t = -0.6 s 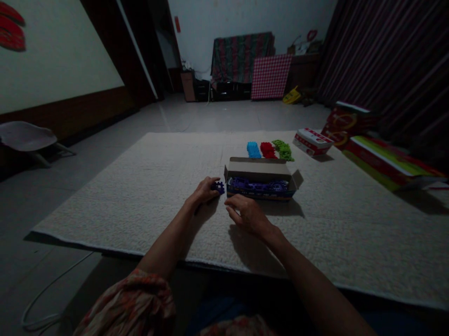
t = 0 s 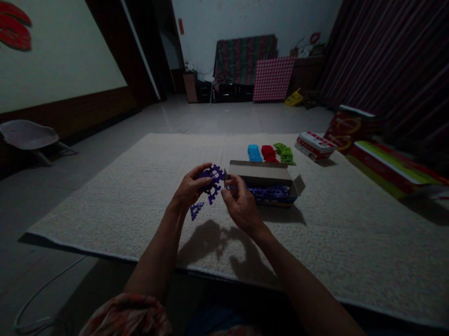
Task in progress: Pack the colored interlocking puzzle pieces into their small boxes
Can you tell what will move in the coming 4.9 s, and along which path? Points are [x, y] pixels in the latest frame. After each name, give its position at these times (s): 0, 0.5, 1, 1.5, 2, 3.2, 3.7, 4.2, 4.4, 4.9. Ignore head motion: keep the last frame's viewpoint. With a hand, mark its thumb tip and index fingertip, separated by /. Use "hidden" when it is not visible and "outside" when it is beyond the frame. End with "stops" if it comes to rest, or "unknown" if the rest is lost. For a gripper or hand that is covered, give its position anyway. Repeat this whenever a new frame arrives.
bunch of purple gear-shaped puzzle pieces: [213, 181] [256, 162] [252, 167] [252, 172] [244, 171] [247, 169] [247, 167] [248, 168] [248, 168] [254, 173]
left hand: [213, 179]/[212, 164] [258, 164]/[251, 154] [253, 168]/[252, 157] [252, 173]/[255, 161] [249, 167]/[247, 157] [250, 163]/[247, 154] [250, 162]/[247, 153] [251, 165]/[250, 157] [251, 165]/[250, 157] [255, 171]/[257, 162]
right hand: [223, 189]/[227, 177] [263, 162]/[267, 157] [261, 164]/[263, 162] [263, 178]/[258, 170] [269, 189]/[264, 179] [250, 180]/[253, 164] [269, 186]/[267, 187] [265, 189]/[264, 192] [266, 182]/[264, 186] [266, 168]/[263, 169]

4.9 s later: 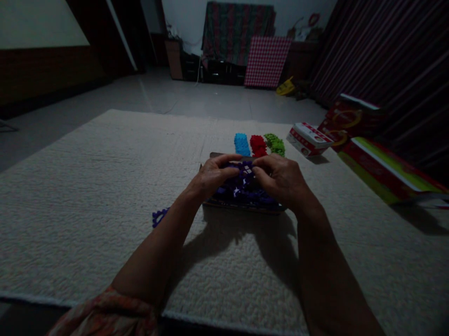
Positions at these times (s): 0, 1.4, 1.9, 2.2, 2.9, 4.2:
bunch of purple gear-shaped puzzle pieces: [238, 175] [233, 160] [225, 157] [225, 157] [224, 156] [236, 165]
left hand: [240, 172]/[243, 158] [232, 156]/[230, 145] [228, 153]/[224, 144] [228, 153]/[224, 144] [228, 153]/[224, 144] [236, 161]/[236, 150]
right hand: [255, 168]/[250, 168] [254, 163]/[250, 161] [246, 181]/[241, 181] [251, 179]/[245, 179] [249, 190]/[244, 191] [247, 165]/[249, 147]

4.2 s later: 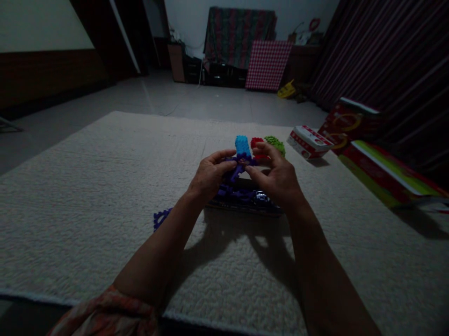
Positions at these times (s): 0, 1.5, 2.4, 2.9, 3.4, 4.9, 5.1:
bunch of purple gear-shaped puzzle pieces: [236, 167] [227, 166] [231, 169] [234, 172] [221, 182] [220, 191] [220, 191]
left hand: [236, 164]/[236, 152] [230, 155]/[227, 146] [231, 162]/[233, 149] [235, 166]/[238, 152] [224, 176]/[225, 156] [163, 226]/[161, 223] [158, 226]/[159, 222]
right hand: [247, 167]/[249, 150] [254, 194]/[254, 192] [252, 194]/[248, 195] [255, 185]/[253, 178] [221, 188]/[218, 175] [167, 220]/[164, 216] [169, 217]/[165, 219]

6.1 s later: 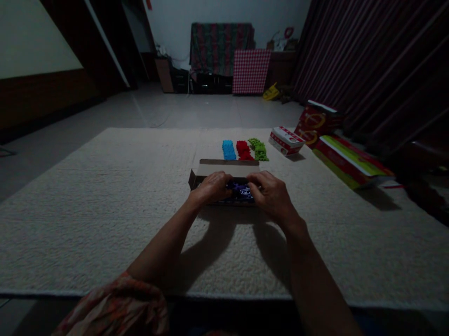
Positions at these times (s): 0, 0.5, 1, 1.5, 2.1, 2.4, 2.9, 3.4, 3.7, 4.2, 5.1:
left hand: [229, 191]/[232, 184] [220, 184]/[224, 179] [189, 177]/[192, 174] [199, 184]/[202, 178] [202, 184]/[201, 160] [203, 181]/[189, 155] [202, 180]/[201, 176] [185, 177]/[194, 170] [201, 183]/[205, 180] [201, 181]/[207, 182] [202, 176]/[206, 180]
right hand: [253, 182]/[247, 181] [260, 181]/[253, 180] [270, 178]/[276, 167] [257, 184]/[251, 178] [257, 186]/[264, 163] [258, 186]/[272, 160] [252, 195]/[262, 173] [262, 185]/[261, 181] [260, 190]/[257, 183] stops

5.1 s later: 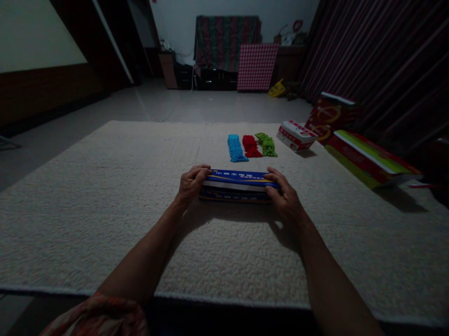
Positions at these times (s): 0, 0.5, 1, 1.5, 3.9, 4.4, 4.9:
blue cardboard box: [237, 185] [238, 185] [236, 185] [238, 185] [247, 187] [282, 185] [330, 165]
left hand: [207, 170]/[211, 174] [210, 177]/[212, 176] [205, 178]/[212, 176] [202, 176]/[209, 169] [229, 175]/[227, 164] [247, 166]/[246, 159] [257, 177]/[253, 172]
right hand: [266, 187]/[264, 178] [267, 188]/[265, 179] [267, 188]/[265, 180] [267, 186]/[266, 179] [265, 203]/[261, 178] [303, 202]/[302, 178] [333, 176]/[345, 164]

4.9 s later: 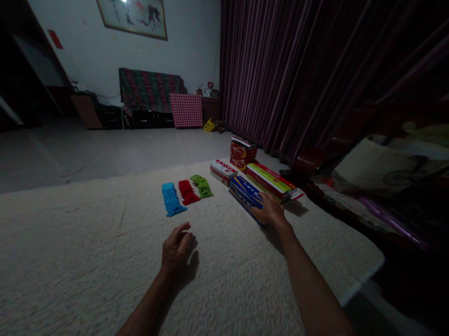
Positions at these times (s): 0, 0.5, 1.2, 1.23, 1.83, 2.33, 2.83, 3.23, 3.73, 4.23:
red and lime green cardboard box: [271, 183] [271, 183] [274, 182] [274, 182] [272, 181] [275, 170] [196, 232] [167, 262] [170, 258] [176, 260]
left hand: [191, 233]/[189, 226] [203, 225]/[207, 219] [246, 187]/[251, 184] [250, 184]/[254, 181] [274, 170]/[272, 171] [267, 169]/[259, 159] [155, 231]/[132, 213] [120, 265]/[116, 235] [115, 280]/[119, 238] [111, 270]/[124, 232]
right hand: [252, 207]/[257, 193] [250, 205]/[253, 192] [257, 177]/[265, 169] [257, 177]/[265, 168] [267, 184]/[275, 175] [275, 181]/[285, 159] [209, 252]/[203, 214] [179, 293]/[169, 247] [180, 243]/[176, 232] [190, 221]/[187, 226]

